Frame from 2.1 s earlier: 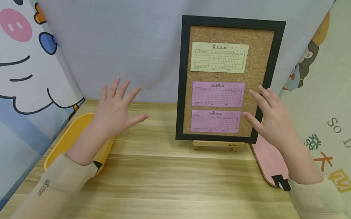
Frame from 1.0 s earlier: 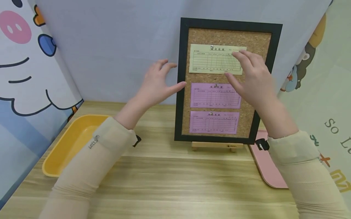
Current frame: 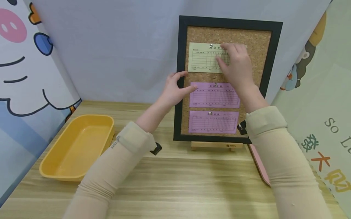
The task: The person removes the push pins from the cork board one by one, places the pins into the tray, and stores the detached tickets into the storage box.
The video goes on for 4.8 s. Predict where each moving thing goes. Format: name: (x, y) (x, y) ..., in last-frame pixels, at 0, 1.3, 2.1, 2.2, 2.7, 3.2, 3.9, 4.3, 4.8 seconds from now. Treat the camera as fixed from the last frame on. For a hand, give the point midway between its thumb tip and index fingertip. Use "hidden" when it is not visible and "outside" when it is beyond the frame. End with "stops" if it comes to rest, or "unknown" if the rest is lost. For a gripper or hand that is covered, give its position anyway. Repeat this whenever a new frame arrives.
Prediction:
yellow paper ticket: (215, 58) (207, 59) (206, 59) (206, 59) (206, 59) (206, 58) stops
left hand: (189, 81) (189, 72) (188, 71) (188, 71) (188, 71) (189, 71) (190, 68) stops
right hand: (214, 54) (209, 50) (209, 49) (209, 49) stops

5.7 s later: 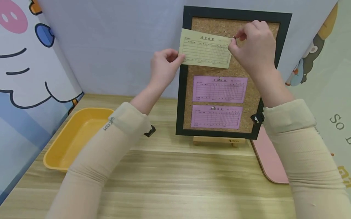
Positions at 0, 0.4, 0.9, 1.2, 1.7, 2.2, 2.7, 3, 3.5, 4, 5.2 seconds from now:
yellow paper ticket: (206, 49) (199, 46) (185, 46) (177, 50) (164, 63) (155, 81) (139, 95) (131, 102) (117, 112) (98, 118) (89, 138)
small metal push pin: (235, 38) (239, 45) (247, 53) (253, 60) (262, 76) (269, 90) (271, 106) (270, 116) (271, 125) (271, 134) (270, 146)
left hand: (181, 60) (173, 57) (160, 56) (153, 58) (141, 63) (130, 67) (120, 78) (116, 85) (108, 92) (98, 96) (92, 119)
right hand: (231, 42) (236, 48) (244, 54) (250, 62) (258, 77) (265, 92) (266, 108) (265, 116) (266, 126) (264, 134) (263, 145)

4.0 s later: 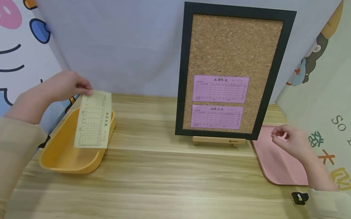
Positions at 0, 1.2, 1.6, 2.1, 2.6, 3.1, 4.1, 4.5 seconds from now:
yellow paper ticket: (94, 119) (85, 140) (86, 142) stops
small metal push pin: (272, 135) (271, 147) (271, 150) (273, 151) (273, 152) (273, 152) (273, 152) hidden
left hand: (96, 95) (90, 118) (90, 121) (90, 121) (97, 111) (110, 103) (148, 97) (162, 96)
right hand: (265, 135) (263, 146) (263, 148) (265, 150) (267, 145) (268, 131) (252, 105) (241, 98)

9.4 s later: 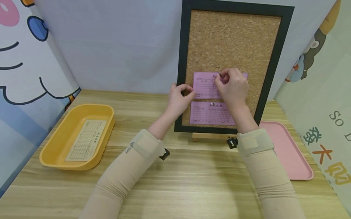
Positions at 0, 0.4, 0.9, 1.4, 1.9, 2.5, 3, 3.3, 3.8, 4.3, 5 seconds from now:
pink paper ticket: (217, 86) (217, 86) (219, 85) (217, 85) (211, 84) (202, 81) (193, 81) (187, 82) (174, 84) (158, 90) (134, 101)
small metal push pin: (220, 75) (220, 75) (223, 76) (226, 76) (232, 73) (240, 75) (249, 80) (257, 84) (268, 93) (276, 102) (277, 113)
left hand: (191, 94) (191, 94) (191, 93) (188, 92) (183, 90) (174, 85) (166, 83) (161, 81) (150, 79) (135, 78) (117, 82)
right hand: (216, 77) (217, 77) (219, 78) (222, 78) (228, 75) (236, 76) (245, 82) (251, 86) (262, 95) (269, 105) (269, 115)

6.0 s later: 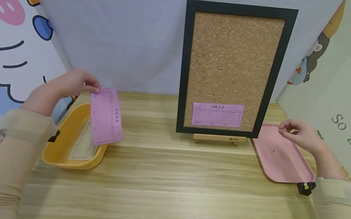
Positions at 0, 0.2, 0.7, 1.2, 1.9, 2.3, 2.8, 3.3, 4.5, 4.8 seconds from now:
pink paper ticket: (106, 117) (102, 119) (93, 126) (89, 134) (93, 139) stops
small metal push pin: (279, 128) (280, 132) (279, 139) (278, 144) (276, 148) (276, 149) stops
left hand: (103, 93) (100, 96) (94, 103) (92, 110) (94, 119) (92, 120) (94, 118) (100, 115) (127, 108) (136, 108)
right hand: (271, 130) (272, 132) (272, 138) (271, 143) (268, 146) (267, 147) (268, 148) (273, 140) (262, 124) (258, 121)

